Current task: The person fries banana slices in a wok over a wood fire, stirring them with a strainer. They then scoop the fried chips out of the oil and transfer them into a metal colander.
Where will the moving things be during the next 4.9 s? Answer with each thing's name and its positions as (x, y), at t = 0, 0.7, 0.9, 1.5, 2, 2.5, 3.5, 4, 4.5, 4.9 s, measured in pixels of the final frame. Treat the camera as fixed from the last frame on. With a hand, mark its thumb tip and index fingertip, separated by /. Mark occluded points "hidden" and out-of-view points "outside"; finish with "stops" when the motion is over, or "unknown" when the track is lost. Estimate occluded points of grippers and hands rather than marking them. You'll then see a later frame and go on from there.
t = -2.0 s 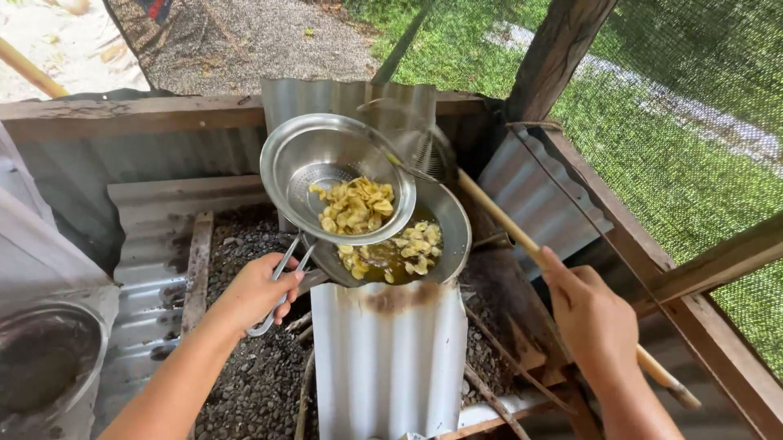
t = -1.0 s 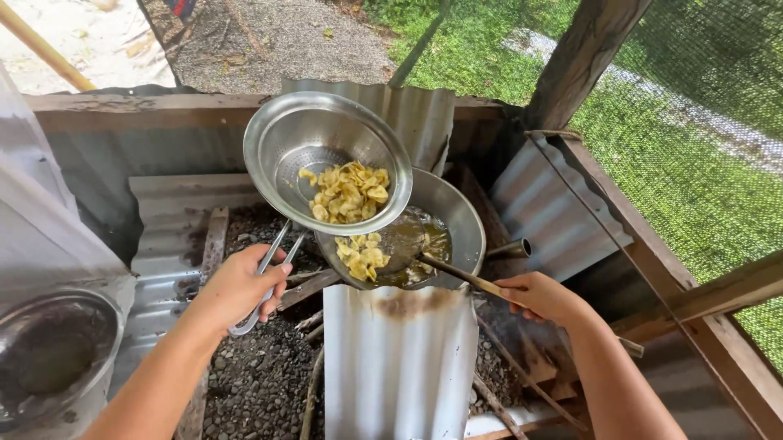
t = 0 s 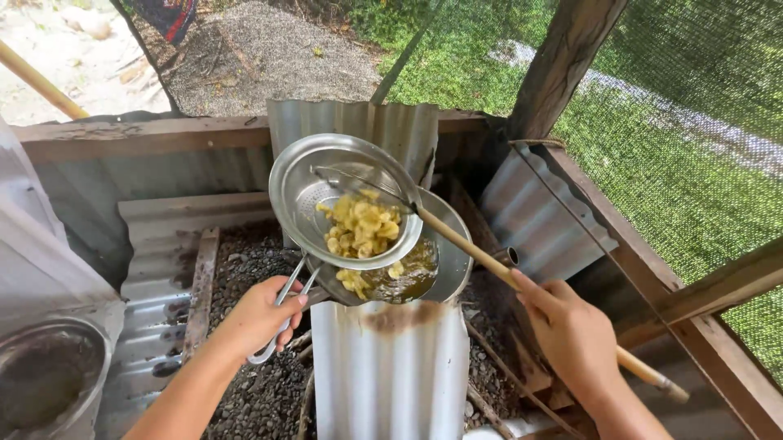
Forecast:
metal colander with handle: (345, 202) (336, 174) (339, 176) (324, 176) (303, 170) (291, 185) (320, 185) (312, 180) (308, 177) (303, 185)
wire strainer with wooden handle: (423, 214) (455, 229) (433, 236) (461, 234) (424, 271) (454, 240) (472, 204) (432, 242) (423, 274) (480, 220)
pile of fried banana chips: (361, 226) (355, 203) (358, 204) (344, 204) (328, 198) (313, 214) (341, 212) (335, 208) (334, 206) (327, 213)
left hand: (305, 299)/(306, 296) (297, 276)/(298, 274) (295, 282)/(297, 280) (275, 289)/(278, 286) (261, 284)/(263, 280) (249, 297)/(248, 291) (278, 290)/(277, 286) (269, 291)/(270, 287) (267, 293)/(268, 288) (267, 293)/(264, 290)
right hand: (524, 303)/(513, 275) (513, 287)/(506, 269) (487, 288)/(483, 270) (532, 288)/(527, 272) (494, 304)/(487, 293) (544, 280)/(534, 272) (541, 274)/(535, 252) (501, 291)/(496, 273) (509, 306)/(496, 295) (568, 280)/(557, 262)

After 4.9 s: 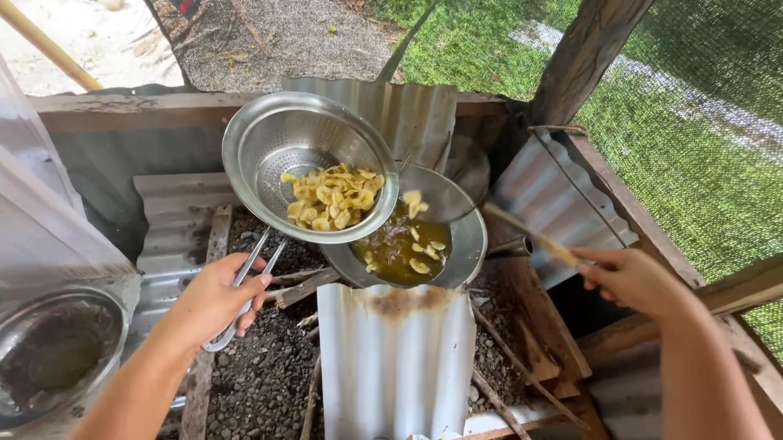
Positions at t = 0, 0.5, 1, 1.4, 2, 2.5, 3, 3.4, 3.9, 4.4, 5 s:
metal colander with handle: (310, 167) (336, 184) (318, 173) (301, 171) (292, 168) (287, 177) (296, 186) (330, 193) (332, 191) (310, 176) (289, 181)
wire strainer with wooden handle: (492, 209) (439, 184) (476, 215) (451, 260) (474, 208) (417, 245) (495, 194) (423, 218) (445, 215) (491, 208) (440, 257)
pile of fried banana chips: (333, 197) (355, 210) (339, 200) (325, 199) (316, 196) (312, 205) (318, 214) (347, 221) (353, 216) (335, 202) (318, 205)
left hand: (271, 277)/(268, 274) (293, 284)/(294, 279) (280, 281)/(280, 278) (261, 285)/(261, 281) (252, 283)/(253, 281) (247, 292)/(248, 289) (257, 293)/(255, 292) (287, 294)/(288, 291) (291, 291)/(292, 286) (272, 286)/(271, 286) (256, 295)/(255, 294)
right hand: (582, 274)/(571, 255) (542, 281)/(530, 252) (554, 281)/(540, 260) (538, 306)/(532, 287) (544, 268)/(539, 252) (485, 291)/(479, 277) (585, 281)/(582, 261) (515, 321)/(509, 292) (534, 318)/(529, 287) (563, 296)/(565, 271) (512, 311)/(510, 294)

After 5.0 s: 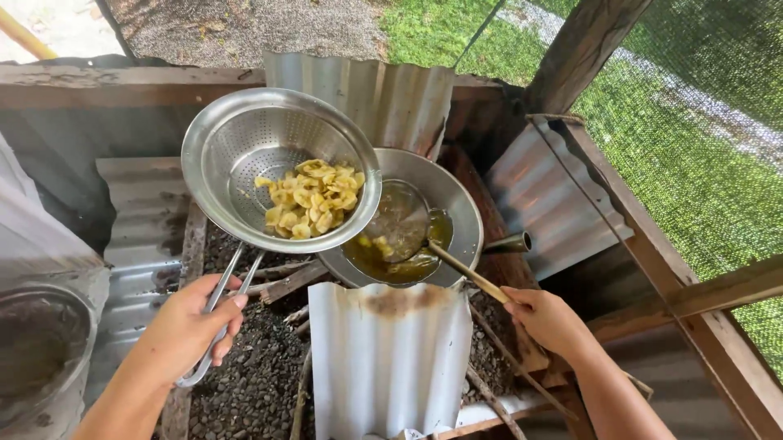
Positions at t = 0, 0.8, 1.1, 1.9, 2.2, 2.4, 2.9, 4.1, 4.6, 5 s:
metal colander with handle: (280, 171) (289, 168) (288, 179) (275, 186) (272, 193) (269, 194) (262, 194) (321, 179) (283, 166) (267, 175)
wire strainer with wooden handle: (437, 251) (430, 221) (459, 215) (464, 234) (487, 197) (479, 204) (424, 244) (435, 185) (449, 231) (428, 255)
pile of fried banana chips: (312, 198) (319, 195) (317, 206) (309, 212) (306, 217) (302, 218) (296, 219) (345, 203) (313, 192) (301, 203)
left hand: (246, 296)/(244, 293) (251, 295)/(252, 291) (250, 308)/(251, 301) (239, 319)/(235, 312) (237, 325)/(231, 320) (235, 330)/(229, 324) (227, 329)/(225, 325) (281, 289)/(281, 289) (247, 292)/(248, 291) (232, 303)/(232, 301)
right hand: (510, 306)/(507, 289) (487, 277)/(485, 261) (546, 285)/(541, 265) (559, 292)/(550, 274) (570, 270)/(564, 247) (546, 267)/(538, 246) (512, 287)/(499, 271) (550, 293)/(536, 257) (529, 300)/(522, 276) (520, 309)/(508, 288)

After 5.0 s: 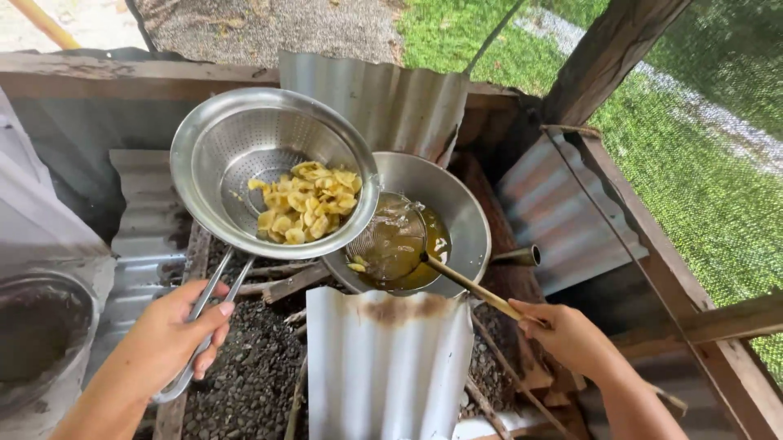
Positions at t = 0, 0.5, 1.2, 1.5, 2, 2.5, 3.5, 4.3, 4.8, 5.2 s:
metal colander with handle: (274, 174) (273, 172) (266, 174) (267, 178) (257, 175) (297, 184) (364, 196) (355, 188) (382, 164) (366, 162)
wire strainer with wooden handle: (433, 262) (452, 244) (436, 252) (424, 258) (429, 250) (490, 193) (507, 220) (537, 212) (547, 238) (530, 246)
pile of fried banana chips: (307, 203) (308, 201) (301, 203) (296, 207) (290, 205) (323, 212) (390, 219) (376, 214) (387, 190) (375, 192)
left hand: (232, 302)/(233, 299) (230, 307)/(232, 300) (225, 312)/(226, 305) (228, 310)/(227, 304) (223, 309)/(221, 303) (258, 309)/(256, 304) (325, 318)/(323, 312) (313, 313)/(311, 306) (338, 287)/(335, 277) (333, 289)/(329, 279)
right hand: (524, 323)/(513, 300) (551, 300)/(537, 282) (529, 307)/(516, 285) (515, 298)/(500, 286) (524, 298)/(511, 284) (583, 296)/(578, 270) (580, 338)/(582, 308) (561, 337)/(567, 317) (569, 374)/(577, 350) (554, 380)/(561, 355)

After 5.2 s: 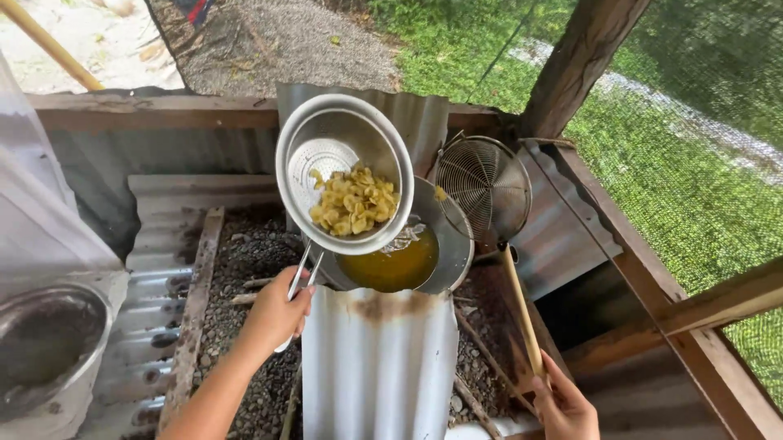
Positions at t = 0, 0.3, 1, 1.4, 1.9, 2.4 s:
metal colander with handle: (345, 175) (349, 177) (363, 189) (363, 189) (345, 187) (364, 187)
wire strainer with wooden handle: (507, 253) (502, 251) (419, 214) (445, 222) (516, 248) (518, 244)
pile of fried banana chips: (354, 202) (355, 204) (369, 220) (369, 218) (360, 215) (374, 216)
left hand: (314, 291)/(312, 282) (318, 287)/(315, 279) (321, 297)/(321, 289) (320, 299)/(320, 292) (323, 289)/(320, 282) (330, 290)/(327, 283)
right hand: (534, 384)/(542, 359) (532, 380)/(539, 356) (505, 307)/(498, 281) (542, 330)/(537, 302) (554, 384)/(560, 358) (543, 379)/(548, 351)

